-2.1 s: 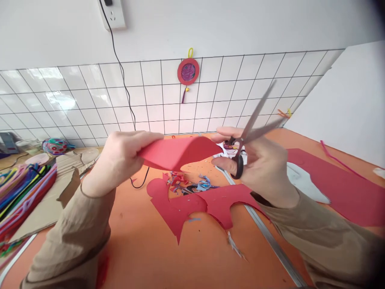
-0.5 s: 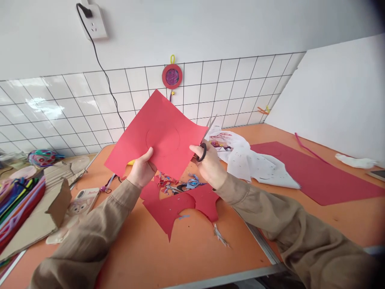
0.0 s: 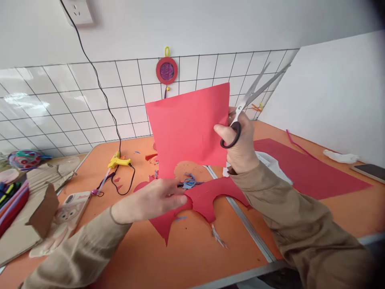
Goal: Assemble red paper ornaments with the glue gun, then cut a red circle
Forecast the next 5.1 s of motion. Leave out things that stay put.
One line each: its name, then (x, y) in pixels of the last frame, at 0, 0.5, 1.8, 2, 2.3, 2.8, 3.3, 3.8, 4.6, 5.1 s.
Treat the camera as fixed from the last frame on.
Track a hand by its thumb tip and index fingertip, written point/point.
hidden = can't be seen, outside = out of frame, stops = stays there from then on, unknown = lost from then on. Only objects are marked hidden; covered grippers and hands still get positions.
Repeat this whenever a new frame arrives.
red paper sheet with a drawn circle: (189, 131) (182, 148) (153, 126) (155, 130) (150, 126) (154, 126) (154, 123) (159, 130) (160, 129) (157, 125)
black-handled scissors: (240, 108) (236, 106) (186, 142) (186, 142) (185, 145) (185, 147) (184, 142) (186, 138) stops
right hand: (214, 126)/(219, 115) (214, 128)/(215, 115) (184, 151)/(186, 157) (184, 152)/(184, 156) (184, 154)/(177, 154) (182, 158)/(184, 159) (181, 155)/(186, 158) (186, 151)/(191, 157) (183, 156)/(193, 156) (187, 154)/(191, 156)

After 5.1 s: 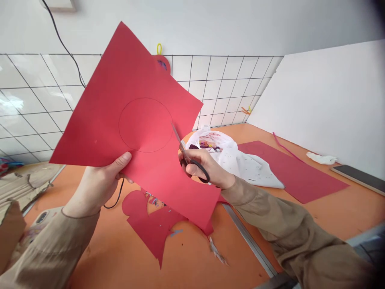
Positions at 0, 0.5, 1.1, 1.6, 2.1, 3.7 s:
black-handled scissors: (182, 147) (181, 147) (183, 138) (181, 148) (181, 149) hidden

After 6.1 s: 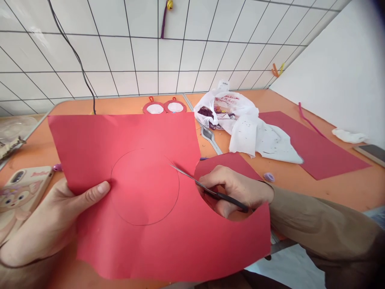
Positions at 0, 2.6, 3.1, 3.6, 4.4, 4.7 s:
red paper sheet with a drawn circle: (147, 189) (157, 188) (156, 188) (152, 190) (153, 193) (154, 193)
black-handled scissors: (197, 182) hidden hidden (184, 165) (184, 171) (185, 171)
left hand: (112, 181)/(110, 174) (127, 191)/(127, 176) (126, 191)/(124, 177) (124, 184)/(124, 178) (126, 184)/(128, 181) (130, 188)/(130, 181)

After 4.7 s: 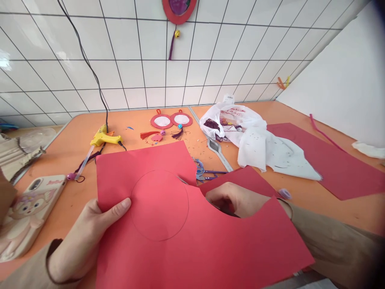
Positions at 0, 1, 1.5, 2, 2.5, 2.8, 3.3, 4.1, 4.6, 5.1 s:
red paper sheet with a drawn circle: (161, 207) (159, 207) (158, 206) (147, 203) (120, 198) (128, 204) (144, 212) (140, 207) (122, 202) (137, 189)
black-handled scissors: (192, 185) hidden hidden (194, 183) (205, 189) (209, 189) (217, 180) (217, 179) (216, 172) (209, 140)
left hand: (138, 201)/(137, 193) (136, 196)/(137, 192) (136, 196)/(134, 188) (126, 196)/(126, 182) (101, 189)/(95, 185) (111, 194)/(106, 184) (127, 198)/(133, 192) (123, 189)/(126, 188) (108, 189)/(110, 175) (107, 163)/(114, 154)

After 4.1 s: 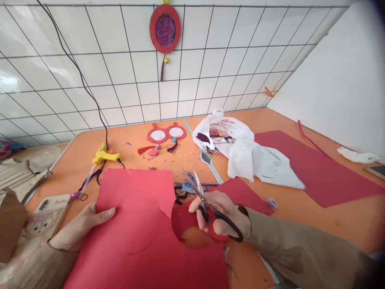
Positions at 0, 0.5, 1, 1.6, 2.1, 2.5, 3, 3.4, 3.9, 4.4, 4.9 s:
red paper sheet with a drawn circle: (137, 222) (121, 218) (133, 209) (145, 185) (142, 187) (149, 191) (152, 200) stops
black-handled scissors: (202, 197) (199, 192) (191, 165) (203, 163) (195, 184) (190, 184) (187, 188) stops
left hand: (121, 207)/(125, 204) (109, 209)/(110, 193) (107, 190)/(113, 177) (125, 183)/(124, 182) (121, 183)/(120, 185) (129, 187)/(128, 190) (135, 196)/(133, 199) stops
right hand: (218, 237)/(192, 214) (217, 217)/(190, 213) (197, 185)/(181, 177) (203, 195)/(193, 176) (198, 211)/(201, 203) (189, 210)/(190, 200) (184, 213)/(187, 203) (182, 212)/(187, 204) (181, 216)/(187, 204) (182, 217)/(189, 206) (182, 218)/(190, 207)

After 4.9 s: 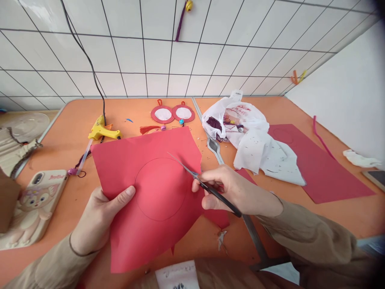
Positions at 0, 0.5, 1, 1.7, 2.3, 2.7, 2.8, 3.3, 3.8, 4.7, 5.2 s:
right hand: (194, 211)/(199, 197) (194, 210)/(200, 198) (194, 210)/(202, 199) (195, 209)/(204, 200) (196, 211)/(204, 200) (196, 211)/(204, 201) (196, 210)/(204, 201) (197, 209)/(207, 201) (199, 211)/(208, 202) (201, 211)/(210, 203) (206, 216)/(212, 205)

